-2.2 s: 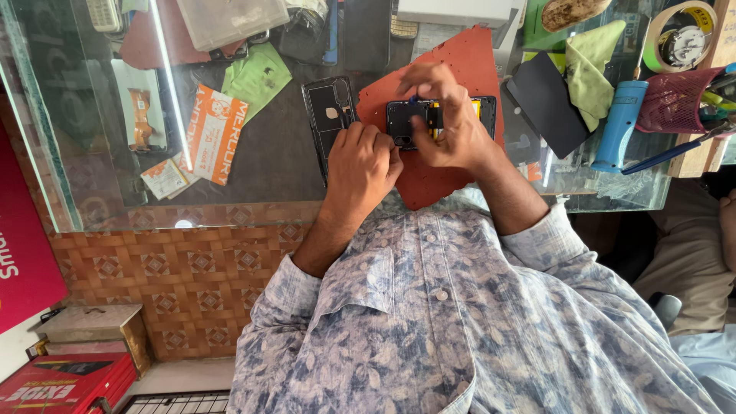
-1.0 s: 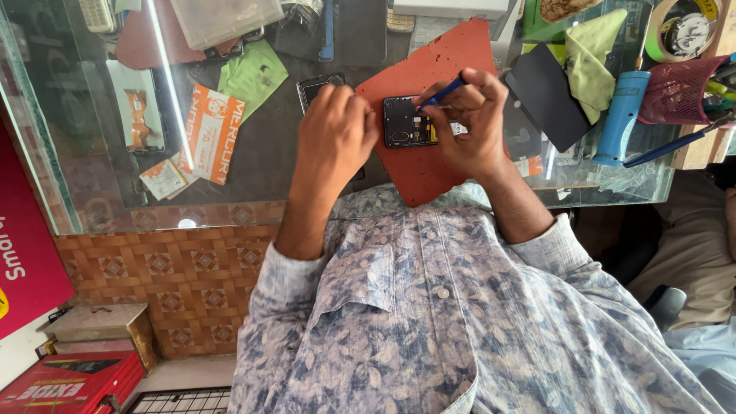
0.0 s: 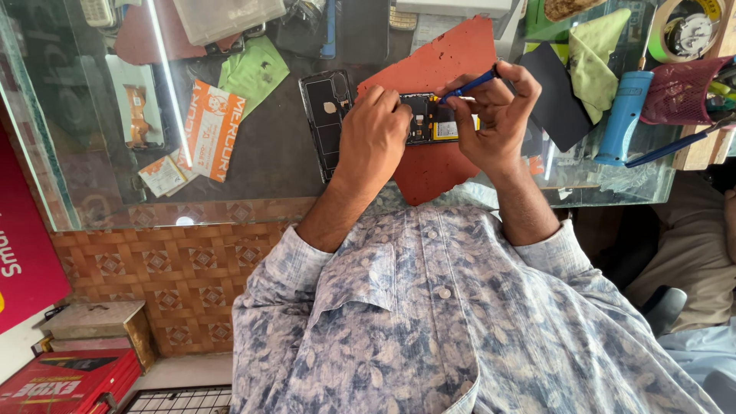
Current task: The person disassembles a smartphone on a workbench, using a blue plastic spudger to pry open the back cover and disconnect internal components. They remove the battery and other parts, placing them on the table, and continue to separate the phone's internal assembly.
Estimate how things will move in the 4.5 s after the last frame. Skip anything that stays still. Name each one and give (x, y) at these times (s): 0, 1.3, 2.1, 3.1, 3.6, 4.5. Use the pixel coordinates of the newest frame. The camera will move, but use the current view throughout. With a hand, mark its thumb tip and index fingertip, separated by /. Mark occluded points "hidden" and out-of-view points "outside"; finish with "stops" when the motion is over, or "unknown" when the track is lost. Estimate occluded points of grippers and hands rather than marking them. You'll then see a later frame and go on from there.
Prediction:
blue precision screwdriver: (469, 85) (421, 134) (421, 129) (423, 129) (417, 133) (395, 181)
left hand: (404, 117)/(401, 119) (396, 145)/(382, 94) (397, 143)/(382, 93) (396, 143)/(383, 94) (393, 140)/(385, 93) (394, 140)/(406, 125)
right hand: (454, 97)/(499, 63) (409, 150)/(427, 126) (408, 130)/(427, 110) (404, 142)/(433, 123) (430, 142)/(420, 134) (420, 174)/(413, 165)

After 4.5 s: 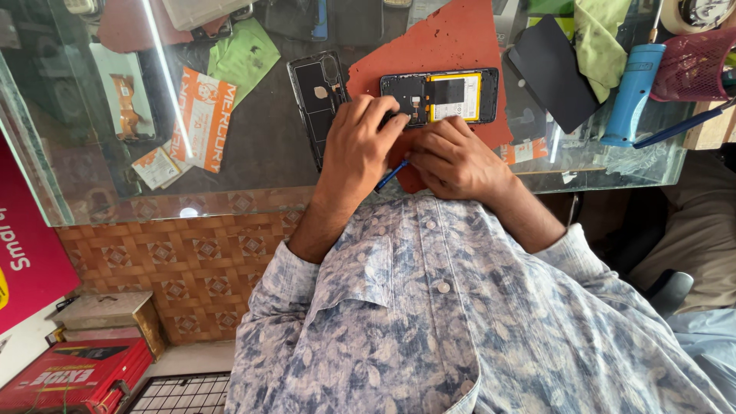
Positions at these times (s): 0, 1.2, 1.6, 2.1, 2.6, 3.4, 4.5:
blue precision screwdriver: (393, 174) hidden (392, 179) (392, 180) (392, 179) (427, 87) (394, 115)
left hand: (391, 131)/(402, 116) (396, 118)/(389, 115) (408, 113)/(400, 112) (402, 121)/(391, 129) (401, 110)/(391, 112) (399, 134)/(369, 76) (393, 140)/(369, 85)
right hand: (418, 165)/(411, 156) (417, 175)/(415, 164) (415, 174)/(409, 163) (415, 172)/(410, 163) (415, 172)/(407, 162) (407, 100)/(448, 62) (380, 111)/(384, 87)

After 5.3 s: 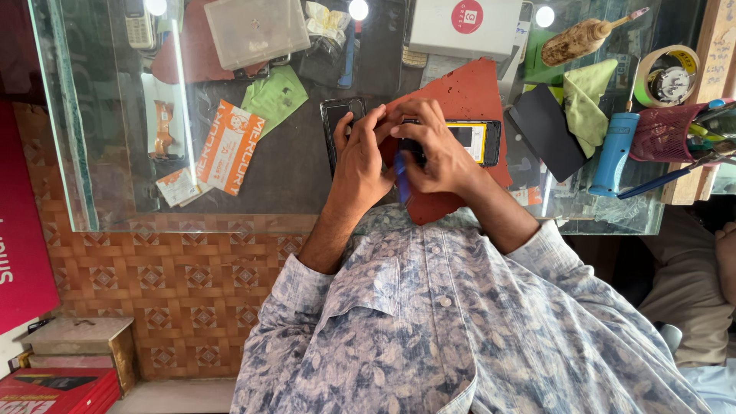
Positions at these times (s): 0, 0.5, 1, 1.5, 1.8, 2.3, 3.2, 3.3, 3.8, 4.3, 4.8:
blue precision screwdriver: (401, 175) (403, 198) (436, 116) (424, 125) (421, 146) (420, 127) (422, 145) (412, 156) (418, 132) (418, 125) (463, 99)
left hand: (396, 153)/(384, 109) (395, 169)/(389, 109) (404, 167)/(390, 109) (405, 166)/(386, 107) (406, 167)/(384, 106) (405, 168)/(388, 108) (409, 172)/(398, 112) (408, 171)/(392, 108) (411, 170)/(384, 106) (410, 165)/(392, 109) (398, 142)/(394, 143)
right hand: (409, 151)/(399, 131) (424, 195)/(396, 187) (423, 135)/(465, 99) (418, 137)/(443, 109) (416, 148)/(417, 139) (414, 137)/(433, 115) (403, 138)/(413, 121) (415, 154)/(416, 147) (404, 139)/(409, 110) (420, 136)/(426, 101) (446, 114)/(485, 65)

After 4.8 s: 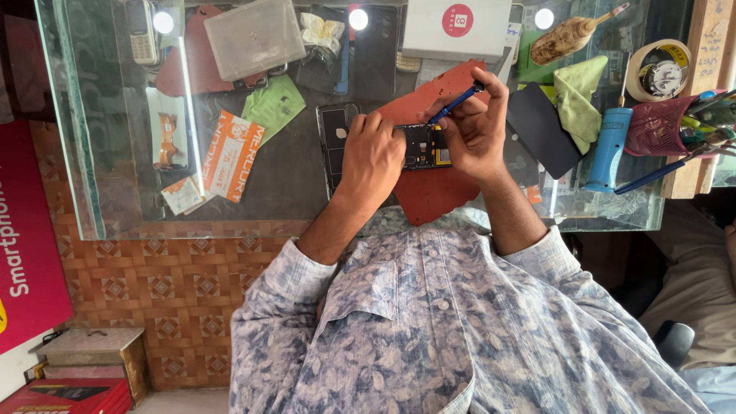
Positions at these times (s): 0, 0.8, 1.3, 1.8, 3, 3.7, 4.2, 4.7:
blue precision screwdriver: (455, 103) (433, 118) (414, 116) (414, 118) (402, 127) (404, 126) stops
left hand: (395, 148)/(391, 149) (344, 159)/(343, 149) (406, 175)/(376, 117) (407, 176)/(372, 116) (409, 172)/(373, 112) (409, 171)/(369, 109) (409, 172)/(370, 110) (406, 173)/(381, 115)
right hand: (440, 118)/(475, 70) (428, 134)/(451, 97) (409, 129)/(433, 103) (410, 131)/(432, 106) (397, 128)/(395, 117) (401, 135)/(397, 124) (398, 126)/(398, 108) (395, 127)/(409, 100)

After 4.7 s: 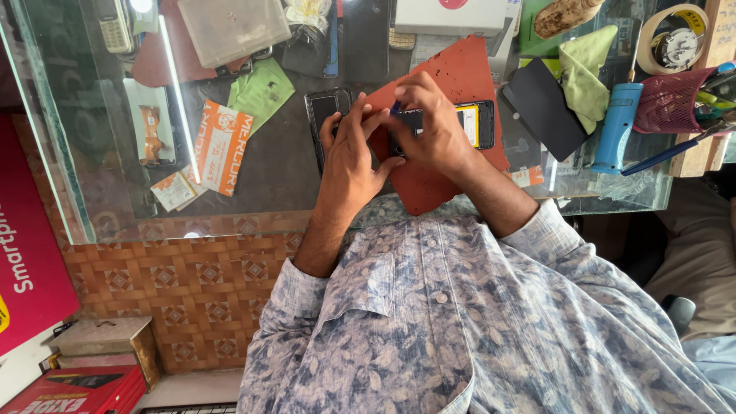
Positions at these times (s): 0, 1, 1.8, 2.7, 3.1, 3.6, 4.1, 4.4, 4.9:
blue precision screwdriver: (397, 107) (416, 87) (399, 108) (404, 105) (403, 107) (452, 85) (451, 105) stops
left hand: (402, 162)/(372, 102) (343, 133)/(337, 131) (404, 163)/(381, 117) (404, 162)/(385, 122) (404, 163)/(385, 122) (394, 112)/(389, 119) (392, 107)/(384, 104) (404, 103)/(388, 106) (392, 114)/(389, 115)
right hand: (388, 114)/(401, 85) (409, 103)/(430, 63) (396, 109)/(401, 94) (396, 107)/(408, 85) (404, 112)/(409, 94) (442, 96)/(472, 72) (439, 120)/(473, 85) stops

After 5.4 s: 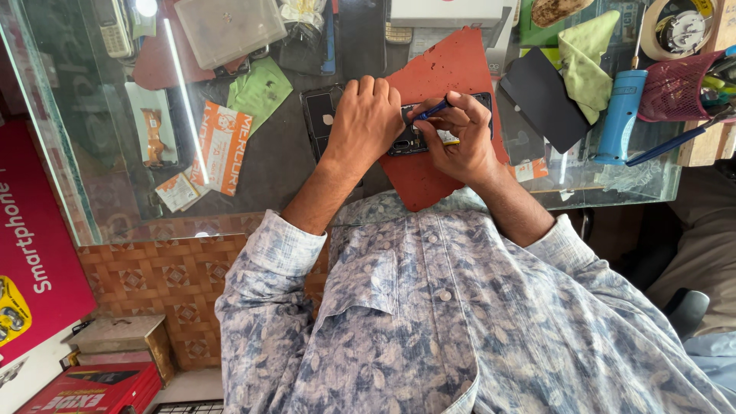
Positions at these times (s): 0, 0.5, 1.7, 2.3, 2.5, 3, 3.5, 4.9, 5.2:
blue precision screwdriver: (430, 110) (439, 106) (440, 108) (440, 108) (440, 108) (441, 106) (432, 116) (418, 121) (409, 134)
left hand: (392, 106)/(382, 107) (382, 101)/(376, 100) (391, 104)/(384, 105) (387, 101)/(379, 105) (401, 102)/(382, 104) (389, 106)/(384, 111) (344, 116)/(332, 119) (395, 160)/(378, 101) (396, 156)/(371, 101)
right hand: (422, 125)/(452, 94) (427, 121)/(460, 89) (427, 121)/(461, 92) (426, 121)/(460, 93) (425, 122)/(459, 92) (428, 121)/(465, 89) (421, 125)/(453, 100) (411, 136)/(438, 97) (405, 148)/(424, 119)

